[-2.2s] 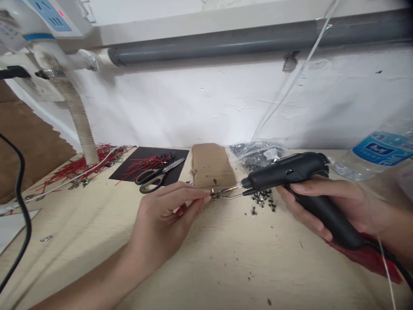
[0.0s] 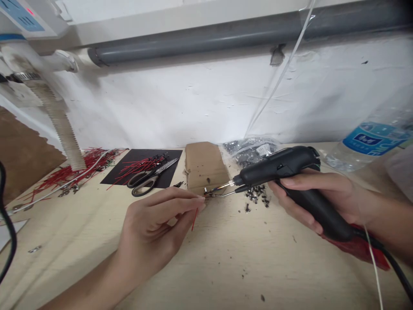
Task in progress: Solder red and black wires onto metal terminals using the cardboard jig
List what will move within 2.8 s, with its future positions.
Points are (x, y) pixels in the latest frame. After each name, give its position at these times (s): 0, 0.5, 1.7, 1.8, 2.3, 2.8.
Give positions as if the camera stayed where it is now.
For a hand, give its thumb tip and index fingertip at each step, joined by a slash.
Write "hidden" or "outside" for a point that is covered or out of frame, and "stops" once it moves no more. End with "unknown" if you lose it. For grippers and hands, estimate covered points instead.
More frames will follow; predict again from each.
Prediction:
single red wire: (195, 219) (195, 219) (210, 230) (212, 232) (214, 230) (214, 228)
left hand: (195, 206)/(207, 206) (195, 206)/(208, 207) (203, 219)/(212, 221) (204, 223)/(213, 222) (206, 228)/(214, 221) (207, 226)/(214, 220)

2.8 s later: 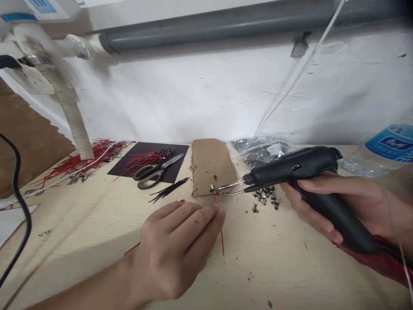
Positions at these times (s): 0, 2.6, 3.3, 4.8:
black soldering gun: (311, 170) (313, 167) (317, 163) (318, 163)
left hand: (214, 224)/(221, 218) (213, 218)/(221, 216) (207, 221)/(219, 215) (214, 230)/(221, 226)
right hand: (294, 181)/(297, 203) (296, 179)/(299, 202) (300, 173)/(302, 194) (300, 172)/(304, 194)

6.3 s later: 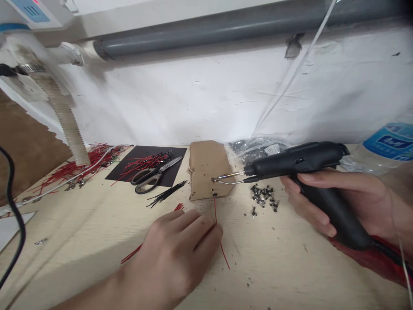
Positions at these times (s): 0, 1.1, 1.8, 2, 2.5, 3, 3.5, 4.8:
single black wire: hidden hidden hidden hidden hidden hidden (181, 168) (202, 197)
left hand: (214, 235)/(218, 240) (178, 190)/(171, 192) (174, 186)/(167, 190) (176, 188)/(171, 185) (174, 188)/(171, 193) (174, 187)/(172, 193) (180, 172)/(177, 177) (203, 193)/(197, 179)
right hand: (296, 175)/(299, 197) (298, 175)/(300, 196) (297, 175)/(300, 195) (298, 176)/(299, 195) (297, 175)/(298, 195) (299, 176)/(300, 196) (298, 177)/(300, 195) (296, 183)/(303, 205)

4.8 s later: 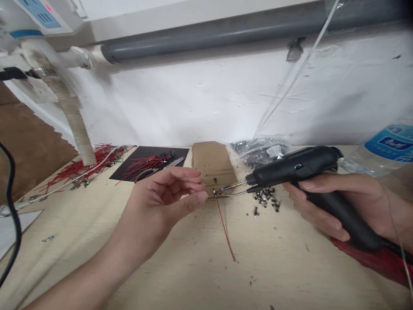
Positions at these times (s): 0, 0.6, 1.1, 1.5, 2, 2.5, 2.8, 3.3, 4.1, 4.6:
single black wire: (205, 196) (203, 186) (203, 186) (205, 188) (205, 188) (205, 188) (209, 195) (216, 210) stops
left hand: (206, 192)/(200, 178) (203, 183)/(201, 183) (202, 184)/(199, 184) (205, 189)/(203, 188) (205, 188)/(204, 189) (204, 191)/(205, 193) (206, 199)/(212, 200) (208, 229)/(234, 232) (208, 219)/(224, 222) (209, 219)/(225, 222)

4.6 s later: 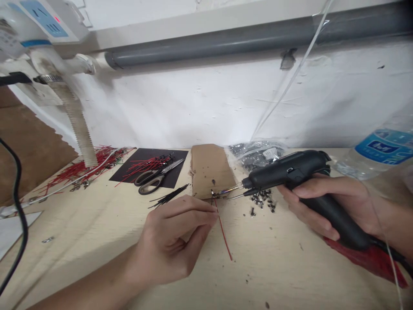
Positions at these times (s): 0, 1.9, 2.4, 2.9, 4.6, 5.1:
black soldering gun: (304, 174) (304, 173) (304, 172) (305, 172) (310, 162) (310, 162)
single red wire: (223, 230) (223, 230) (223, 230) (223, 230) hidden (192, 208)
single black wire: (214, 208) (216, 208) (216, 208) (216, 207) hidden (187, 182)
small metal terminal: (213, 192) (213, 192) (213, 192) (213, 192) hidden (185, 164)
right hand: (292, 188)/(298, 206) (290, 190)/(315, 217) (293, 187)/(302, 208) (293, 188)/(305, 209) (296, 172)/(298, 187) (296, 172)/(295, 185)

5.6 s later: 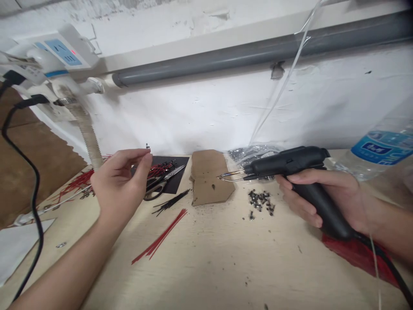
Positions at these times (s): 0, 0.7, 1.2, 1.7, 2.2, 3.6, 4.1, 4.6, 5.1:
small metal terminal: hidden hidden hidden hidden hidden (212, 186) (215, 199) (214, 201) (214, 197)
left hand: (151, 157)/(149, 152) (161, 172)/(165, 171) (193, 195)/(199, 197) (238, 226)/(249, 234) (248, 223)/(259, 235) (211, 190)/(215, 188) (212, 200)/(219, 199) (210, 204)/(217, 201) (213, 201)/(219, 197)

